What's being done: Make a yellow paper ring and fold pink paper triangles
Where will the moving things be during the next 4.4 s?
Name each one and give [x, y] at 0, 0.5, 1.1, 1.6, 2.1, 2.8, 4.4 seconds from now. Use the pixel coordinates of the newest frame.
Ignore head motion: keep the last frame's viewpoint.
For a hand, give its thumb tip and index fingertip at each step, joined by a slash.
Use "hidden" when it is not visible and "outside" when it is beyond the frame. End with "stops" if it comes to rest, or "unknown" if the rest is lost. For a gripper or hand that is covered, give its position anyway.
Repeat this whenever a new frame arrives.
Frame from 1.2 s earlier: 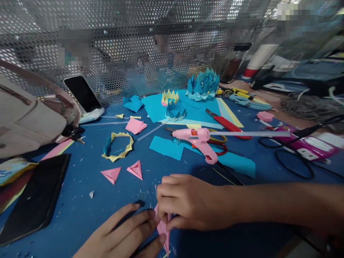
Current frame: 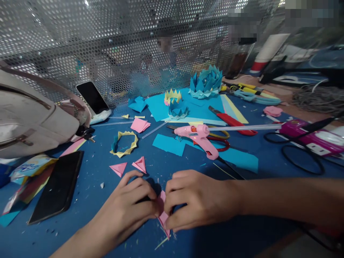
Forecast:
folded pink paper triangle: [163, 215] [164, 217] [164, 217] [163, 211] [163, 210] [163, 214] [164, 207]
left hand: [157, 211]/[162, 215] [161, 212]/[162, 214] [167, 211]/[163, 210] [164, 208]/[161, 209] [156, 223]/[163, 213] [154, 235]/[165, 218] unknown
right hand: [170, 229]/[166, 227] [169, 233]/[169, 226] [171, 234]/[170, 226] [173, 240]/[168, 235] [177, 244]/[169, 237] [160, 211]/[166, 205] [173, 214]/[174, 205]

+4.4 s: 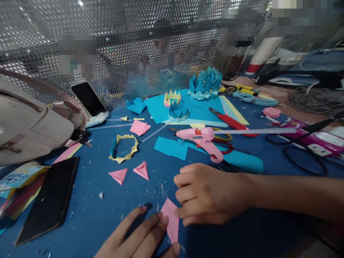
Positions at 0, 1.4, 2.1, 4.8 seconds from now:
folded pink paper triangle: [171, 219] [175, 219] [177, 224] [178, 223]
right hand: [182, 227]/[181, 216] [174, 215]/[171, 199] [174, 208]/[176, 206] [177, 223]/[180, 215]

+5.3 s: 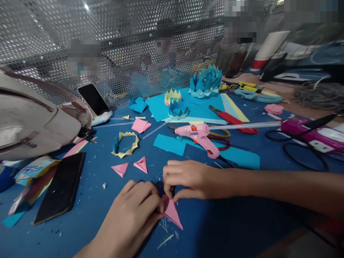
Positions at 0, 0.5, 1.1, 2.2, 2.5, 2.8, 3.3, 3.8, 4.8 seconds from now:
folded pink paper triangle: [171, 211] [173, 215] [172, 215] [176, 221] [175, 213] [170, 210] [155, 191] [153, 193] [156, 198]
left hand: [162, 206]/[161, 212] [160, 215]/[166, 218] [165, 206]/[163, 200] [175, 210]/[166, 214] [172, 201]/[160, 219] [169, 199]/[163, 211] [155, 189]/[152, 200] [156, 186]/[157, 200] [160, 190]/[159, 209]
right hand: [171, 203]/[171, 199] [175, 201]/[174, 205] [167, 211]/[169, 200] [169, 210]/[175, 205] [167, 212]/[180, 208] [164, 211]/[175, 206] [164, 205]/[168, 200] [166, 200]/[168, 200] [168, 199]/[173, 204]

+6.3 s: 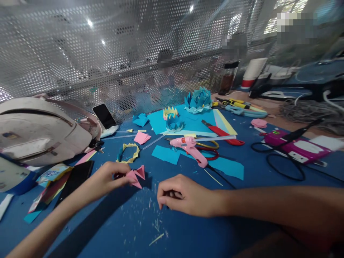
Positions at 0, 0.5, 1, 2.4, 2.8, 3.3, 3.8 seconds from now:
pink paper square: [142, 138] [142, 138] [141, 136] [157, 195] [158, 191] stops
left hand: [140, 181]/[132, 190] [137, 136]/[136, 130] [141, 130]/[138, 126] [154, 183]/[150, 174] [161, 201]/[158, 179] [153, 194]/[155, 194] [157, 199]/[160, 196]
right hand: [162, 201]/[163, 211] [164, 205]/[164, 215] [165, 210]/[165, 219] [166, 189]/[172, 192] [163, 183]/[165, 184] [162, 187]/[167, 188] [163, 187]/[166, 188]

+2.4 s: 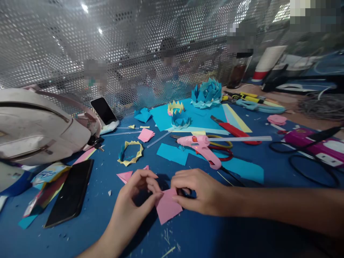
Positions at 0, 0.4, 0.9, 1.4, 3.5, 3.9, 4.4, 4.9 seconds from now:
pink paper square: [168, 206] [169, 201] [172, 199] [172, 201] [172, 216] [169, 213] [173, 216] [176, 217]
left hand: [162, 190]/[158, 178] [172, 211]/[168, 185] [163, 202]/[165, 204] [169, 211]/[171, 207] [155, 228]/[168, 222] [162, 239]/[170, 221] [165, 224]/[172, 221] [172, 215]/[172, 207]
right hand: [176, 196]/[184, 200] [173, 189]/[175, 190] [172, 194]/[177, 195] [172, 193]/[176, 195] [169, 225]/[159, 209] [178, 215]/[169, 205] [190, 196]/[191, 198] [203, 204]/[201, 210]

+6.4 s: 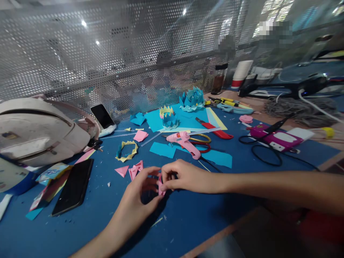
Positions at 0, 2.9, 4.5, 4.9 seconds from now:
pink paper square: [161, 185] [165, 191] stops
right hand: [158, 190]/[166, 188] [166, 185]/[172, 188] [167, 190]/[169, 190] [167, 190]/[169, 189]

